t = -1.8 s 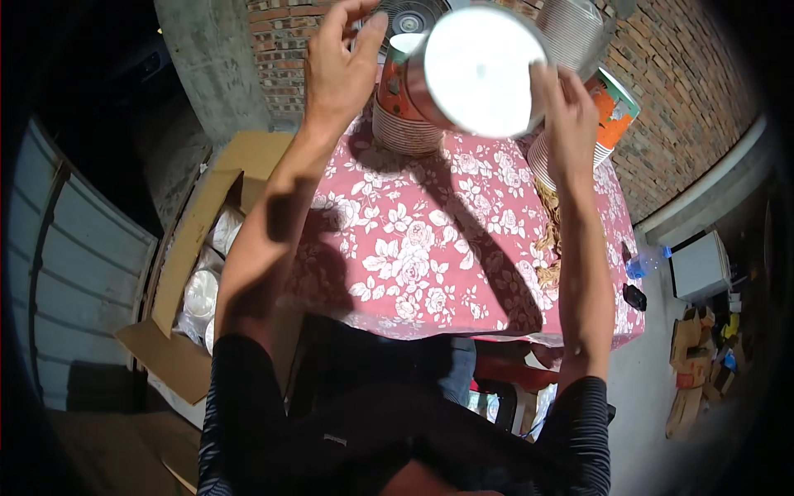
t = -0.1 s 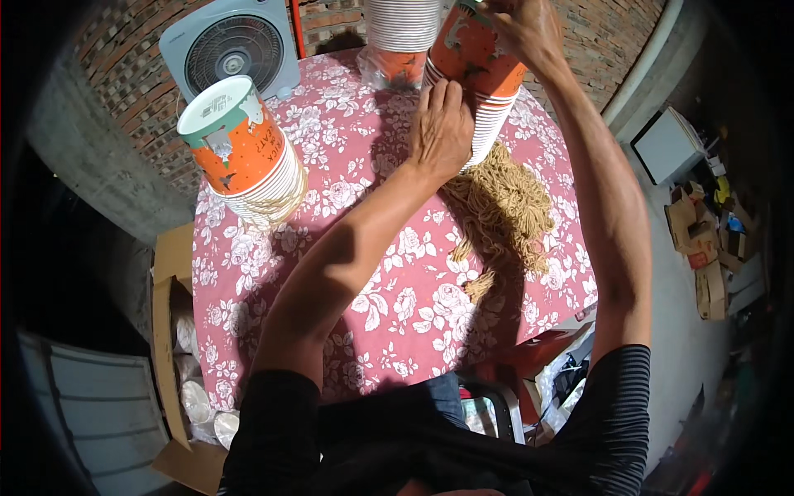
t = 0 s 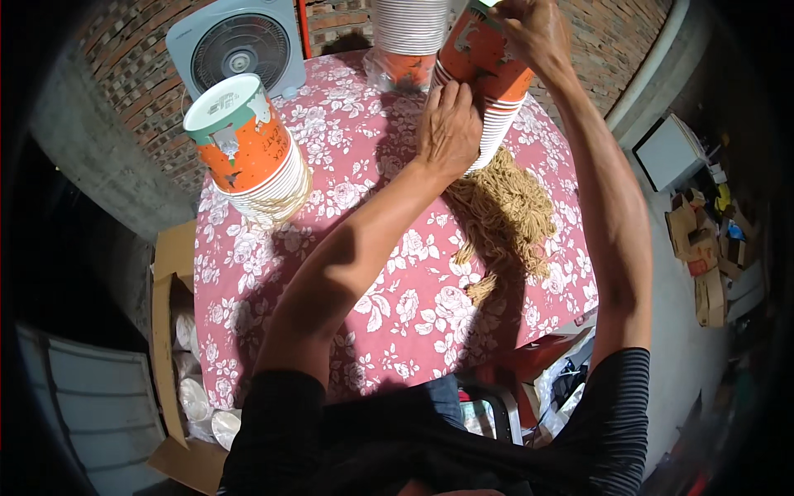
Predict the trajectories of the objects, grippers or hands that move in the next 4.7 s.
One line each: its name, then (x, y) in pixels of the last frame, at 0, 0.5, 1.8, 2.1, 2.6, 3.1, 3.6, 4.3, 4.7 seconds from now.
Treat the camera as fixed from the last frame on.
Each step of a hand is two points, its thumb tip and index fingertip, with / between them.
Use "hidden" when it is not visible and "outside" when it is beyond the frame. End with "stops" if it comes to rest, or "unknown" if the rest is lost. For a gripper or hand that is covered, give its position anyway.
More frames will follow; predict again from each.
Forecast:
orange printed paper bucket: (485, 52) (519, 27) (347, 249) (352, 254) stops
strand of tan twine: hidden hidden hidden hidden (467, 274) (488, 278) (485, 245) (272, 428) (423, 363)
left hand: (469, 121)/(464, 112) (485, 118)/(478, 107) (385, 314)/(386, 297) (430, 353)/(433, 339) (473, 286)/(465, 247) (483, 278)/(482, 271) (459, 266)/(449, 247) (82, 433)/(67, 407) (420, 340)/(431, 329)
right hand: (489, 16)/(502, 14) outside (474, 244)/(472, 240) (504, 215)/(499, 220) (478, 270)/(481, 269) (502, 268)/(492, 269) (555, 201)/(548, 200) (501, 257)/(493, 246) (440, 339)/(414, 314)

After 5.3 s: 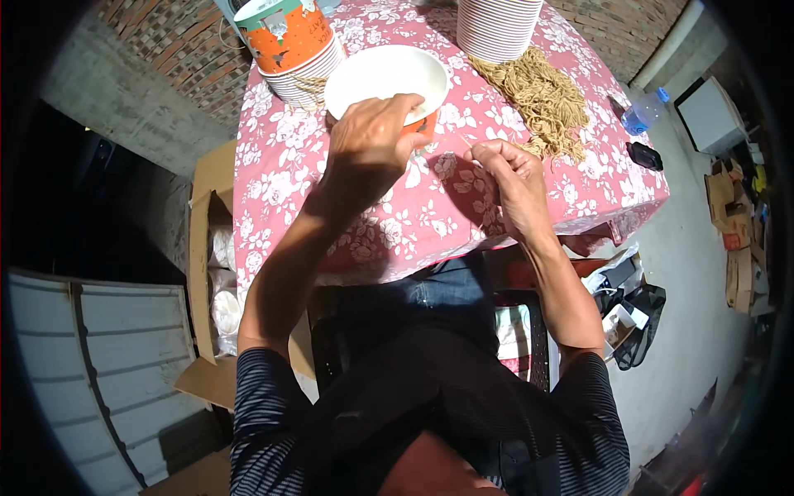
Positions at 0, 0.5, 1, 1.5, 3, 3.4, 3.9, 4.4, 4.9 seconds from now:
orange printed paper bucket: (390, 92) (392, 121) (389, 132) (372, 110) (376, 147) (379, 146) (386, 145) (384, 144) (374, 147)
strand of tan twine: (469, 145) (424, 128) (407, 131) hidden (431, 156) (435, 162) (399, 154) (407, 156) (428, 174)
left hand: (417, 128)/(412, 94) (376, 121)/(383, 96) (373, 118)/(382, 110) (337, 120)/(352, 98) (354, 119)/(356, 106) (361, 136)/(350, 125) (381, 161)/(366, 125) (392, 173)/(381, 131) (418, 195)/(414, 138)
right hand: (477, 147)/(466, 157) (429, 136)/(428, 138) (417, 139)/(417, 138) (388, 131)/(390, 127) (400, 84)/(403, 87) (405, 93)/(407, 93) (412, 159)/(417, 160) (418, 161)/(420, 161) (437, 179)/(438, 180)

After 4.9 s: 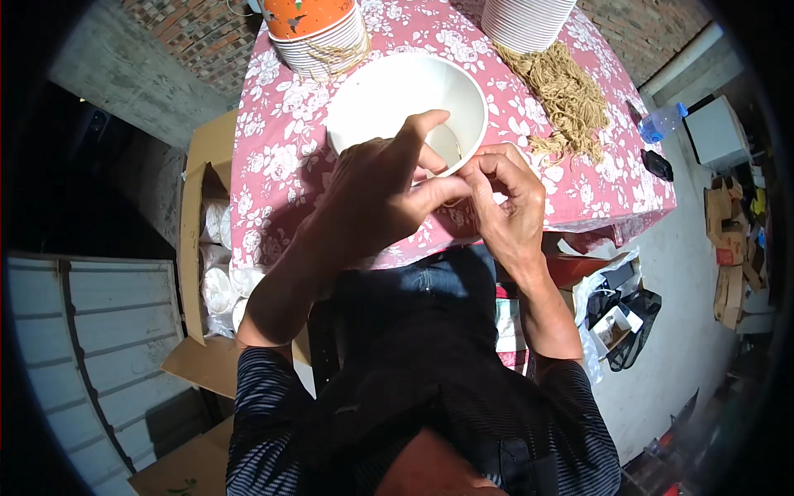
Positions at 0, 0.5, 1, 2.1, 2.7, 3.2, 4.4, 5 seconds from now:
orange printed paper bucket: (409, 124) (418, 119) (402, 98) (428, 127) stops
strand of tan twine: (457, 159) (457, 172) hidden (475, 144) (474, 123) (466, 140) (490, 147) (479, 155)
left hand: (447, 181)/(451, 119) (452, 147)/(449, 141) (462, 140)/(461, 142) (472, 137)/(461, 145) (470, 129)/(466, 137) (447, 111)/(455, 98) (484, 162)/(481, 143) (467, 153)/(467, 147)
right hand: (465, 165)/(466, 166) (465, 165)/(465, 166) (450, 159)/(441, 169) (479, 128)/(486, 128) (486, 144)/(479, 125) (488, 152)/(489, 152) (497, 152)/(495, 158) (478, 161)/(476, 152)

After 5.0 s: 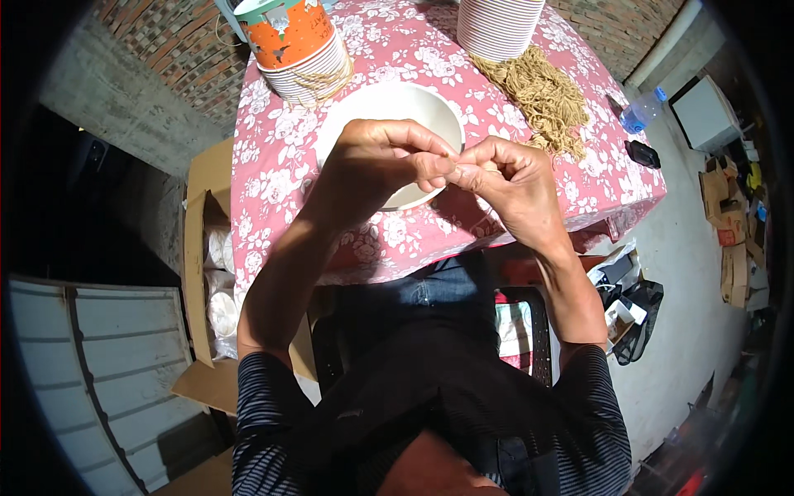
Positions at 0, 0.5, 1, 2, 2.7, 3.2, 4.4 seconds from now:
orange printed paper bucket: (392, 140) (392, 140) (392, 140) (392, 140) (392, 140) (392, 140) (367, 126)
strand of tan twine: (454, 164) (453, 161) (453, 169) (468, 152) (480, 151) (450, 212) (466, 157)
left hand: (442, 163)/(443, 157) (436, 156)/(434, 156) (438, 161)/(439, 168) (450, 164)/(457, 152) (413, 186)/(421, 172) (402, 194)/(416, 183) (354, 137)/(355, 122)
right hand: (454, 170)/(452, 162) (459, 170)/(464, 166) (459, 169)/(461, 166) (492, 144)/(492, 147) (628, 116)/(612, 124) (649, 135)/(634, 126) (553, 83)/(528, 80)

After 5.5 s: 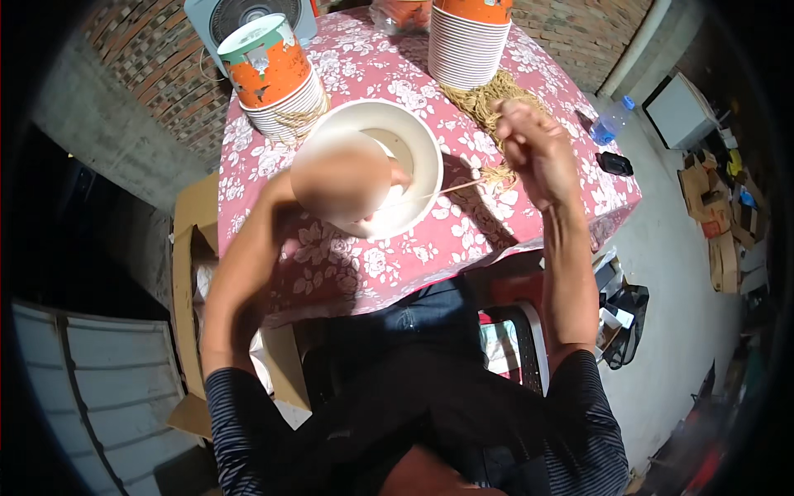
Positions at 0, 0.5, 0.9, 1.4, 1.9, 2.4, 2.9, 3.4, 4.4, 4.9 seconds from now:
orange printed paper bucket: (376, 167) (369, 150) (369, 150) (369, 150) (387, 149) (391, 156) (392, 155) (388, 160) (388, 159) (382, 215)
strand of tan twine: (457, 187) (416, 180) (453, 184) (424, 214) (421, 203) (418, 221) (421, 220) (423, 218) (422, 199) (424, 166)
left hand: (390, 186)/(403, 181) (419, 141)/(392, 120) (391, 193)/(392, 178) (427, 196)/(414, 159) (370, 191)/(383, 180) (370, 199)/(383, 187) (373, 201)/(385, 190) (406, 187)/(411, 180) (410, 177)/(411, 179) (387, 152)/(398, 149)
right hand: (506, 107)/(490, 105) (421, 155)/(415, 168) (505, 127)/(487, 130) (438, 182)/(425, 180) (439, 191)/(430, 204) (428, 200)/(424, 214) (431, 199)/(426, 213) (433, 198)/(426, 211) (433, 201)/(426, 209) (459, 165)/(442, 173)

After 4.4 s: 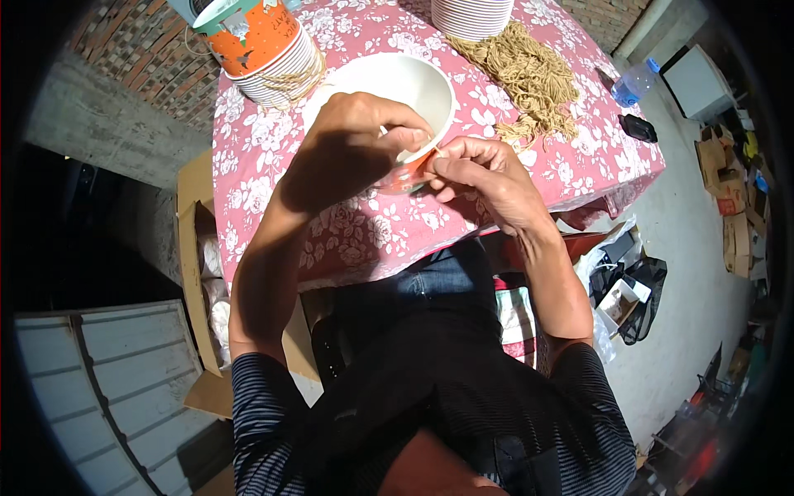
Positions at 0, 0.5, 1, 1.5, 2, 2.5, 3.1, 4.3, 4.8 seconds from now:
orange printed paper bucket: (383, 118) (373, 188) (356, 211) (398, 199) (388, 206) (365, 199) (325, 198) (326, 209) (320, 214)
strand of tan twine: (428, 161) (428, 124) (410, 127) (423, 89) (388, 98) (370, 92) (361, 101) (364, 112) (347, 101)
left hand: (414, 137)/(415, 138) (383, 110)/(396, 105) (389, 93)/(389, 94) (418, 77)/(414, 72) (381, 97)/(384, 109) (359, 90)/(368, 98) (324, 98)/(334, 77) (347, 113)/(355, 110) (338, 108)/(333, 106)
right hand: (441, 162)/(433, 171) (470, 122)/(450, 132) (441, 147)/(426, 150) (438, 115)/(445, 112) (395, 73)/(395, 78) (389, 118)/(382, 102) (386, 109)/(389, 109) (365, 123)/(367, 115) (356, 119)/(360, 113)

